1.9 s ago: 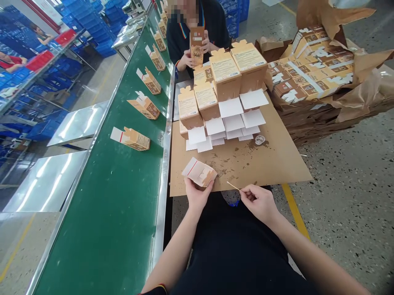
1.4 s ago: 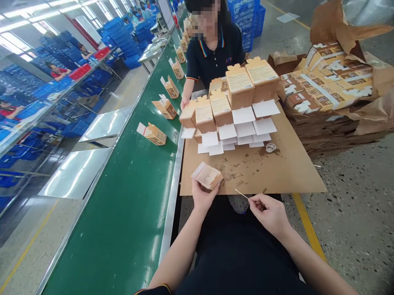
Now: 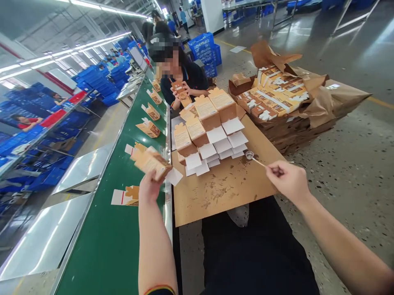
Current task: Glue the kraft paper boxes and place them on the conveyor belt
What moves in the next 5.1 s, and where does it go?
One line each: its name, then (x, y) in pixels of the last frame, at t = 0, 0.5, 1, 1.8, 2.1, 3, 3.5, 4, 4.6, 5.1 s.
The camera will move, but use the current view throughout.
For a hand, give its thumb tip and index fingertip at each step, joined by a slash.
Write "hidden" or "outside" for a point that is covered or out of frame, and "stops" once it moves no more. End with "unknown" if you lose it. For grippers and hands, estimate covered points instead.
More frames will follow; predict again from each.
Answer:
cotton swab glue applicator: (261, 164) (258, 156) (223, 209) (239, 206) (237, 204) (248, 189) (258, 156) (236, 184) (223, 202) (238, 203)
kraft paper box: hidden (187, 192) (192, 191) (203, 196) (183, 202) (141, 143) stops
kraft paper box: hidden hidden hidden (175, 149) (175, 149) (167, 167) (162, 179) (190, 189) (191, 192) (201, 199)
right hand: (264, 168)/(267, 173) (257, 157)/(263, 162) (228, 211)/(231, 218) (244, 209)/(246, 216) (243, 207)/(247, 216) (254, 194)/(257, 201) (257, 159)/(263, 163) (243, 188)/(244, 191) (230, 205)/(232, 212) (245, 208)/(247, 215)

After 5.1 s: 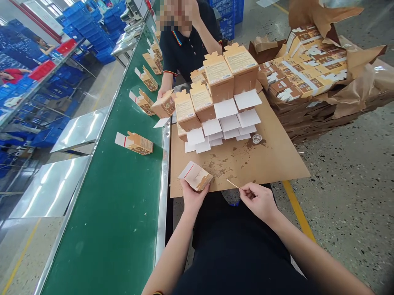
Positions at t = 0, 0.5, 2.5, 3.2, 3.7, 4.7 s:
cotton swab glue applicator: (235, 184) (234, 181) hidden hidden (280, 166) (256, 147)
kraft paper box: (197, 176) (128, 189) (128, 157) (127, 148) (128, 112) (128, 112)
kraft paper box: hidden hidden hidden (173, 109) (172, 110) (185, 166)
left hand: (208, 184)/(191, 178) (154, 184)/(130, 192) (147, 158)/(129, 158) (142, 154)/(120, 158) (166, 105)/(168, 111) (193, 173)/(184, 163)

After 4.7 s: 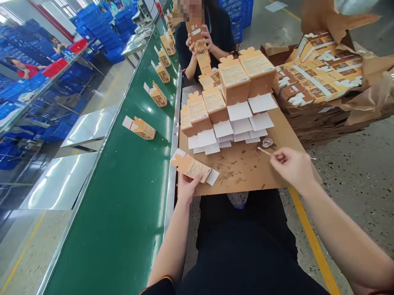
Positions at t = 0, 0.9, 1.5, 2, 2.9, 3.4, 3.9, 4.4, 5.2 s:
cotton swab glue applicator: (265, 152) (237, 179) (241, 182) (231, 177) (263, 173) (275, 145) (239, 171) (223, 183) (237, 187)
kraft paper box: (192, 167) (203, 173) (162, 181) (142, 180) (151, 126) stops
kraft paper box: hidden hidden (180, 107) (180, 107) (181, 109) (171, 153) (190, 167) (191, 169) (185, 179)
left hand: (201, 174)/(191, 164) (213, 181)/(195, 172) (178, 181)/(154, 180) (161, 181)/(140, 181) (166, 102)/(163, 100) (177, 166)/(174, 151) (200, 176)/(191, 169) (204, 179)/(191, 169) (192, 184)/(174, 180)
right hand: (268, 159)/(269, 162) (243, 184)/(243, 189) (246, 187)/(247, 193) (236, 181)/(238, 186) (269, 179)/(270, 185) (272, 145)/(278, 151) (247, 176)/(248, 180) (229, 187)/(232, 194) (245, 192)/(245, 198)

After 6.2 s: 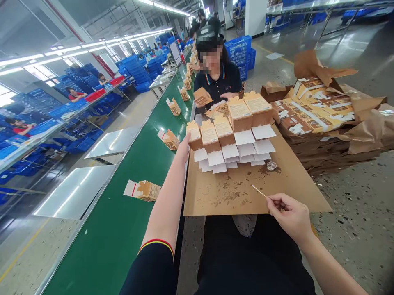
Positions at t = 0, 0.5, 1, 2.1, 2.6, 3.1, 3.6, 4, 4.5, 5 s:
cotton swab glue applicator: (260, 192) (276, 176) (278, 168) (239, 203) (245, 202) (255, 194) (273, 197) (278, 171) (280, 169) (226, 210)
kraft paper box: (194, 135) (172, 165) (197, 187) (213, 192) (178, 194) (175, 134) stops
kraft paper box: hidden hidden hidden hidden hidden hidden (191, 136) (179, 135) (197, 185) (201, 185)
left hand: (191, 132)/(191, 136) (171, 174)/(170, 162) (198, 195)/(192, 185) (216, 206)/(198, 197) (187, 199)/(166, 199) (157, 205)/(140, 210) (165, 128)/(169, 134) (180, 138)/(180, 138) (204, 193)/(197, 183) (209, 195)/(197, 187)
right hand: (266, 197)/(267, 204) (278, 181)/(281, 186) (278, 170)/(282, 176) (245, 209)/(246, 215) (251, 208)/(250, 215) (260, 199)/(261, 206) (279, 203)/(280, 210) (282, 177)/(285, 182) (284, 173)/(285, 176) (231, 214)/(233, 221)

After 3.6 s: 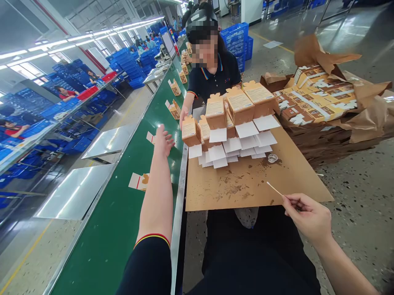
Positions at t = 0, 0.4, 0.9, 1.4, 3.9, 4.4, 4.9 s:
cotton swab glue applicator: (275, 189) (280, 163) (281, 161) (228, 204) (287, 177) (278, 160) (282, 166)
kraft paper box: (190, 131) (177, 131) (198, 181) (202, 180) (165, 163) stops
kraft paper box: hidden hidden hidden hidden (177, 132) (191, 184) (200, 186)
left hand: (162, 124)/(167, 130) (179, 134)/(179, 134) (206, 188)/(198, 178) (211, 190)/(199, 182) (178, 133)/(176, 137) (196, 198)/(179, 186) (192, 186)/(191, 188)
right hand: (281, 195)/(282, 202) (284, 169)/(287, 174) (285, 165)/(287, 168) (233, 208)/(236, 214) (291, 181)/(293, 189) (281, 163)/(283, 166) (286, 170)/(289, 174)

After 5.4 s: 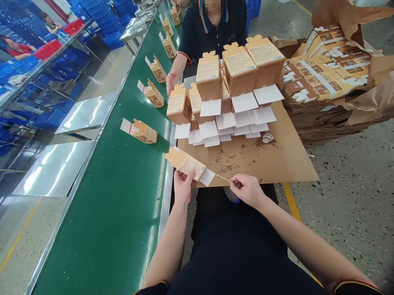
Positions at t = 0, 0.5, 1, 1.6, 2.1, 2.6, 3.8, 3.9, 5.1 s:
cotton swab glue applicator: (224, 179) (220, 182) (232, 180) (236, 174) (253, 167) (276, 147) (217, 177) (219, 172) (231, 168)
kraft paper box: (186, 164) (187, 165) (200, 174) (134, 178) (128, 164) stops
kraft paper box: (179, 105) (179, 105) (179, 105) (179, 105) (179, 105) (159, 118) (186, 161) (188, 161) (135, 175)
left hand: (193, 170)/(185, 167) (197, 172)/(185, 168) (209, 180)/(190, 177) (153, 176)/(127, 183) (148, 137)/(148, 135) (158, 127)/(163, 126) (200, 170)/(188, 161) (202, 171)/(188, 162) (152, 177)/(132, 180)
right hand: (230, 181)/(232, 187) (226, 184)/(229, 191) (240, 185)/(240, 190) (241, 178)/(242, 184) (257, 171)/(259, 177) (279, 154)/(281, 158) (223, 180)/(225, 185) (225, 177)/(226, 183) (236, 172)/(238, 177)

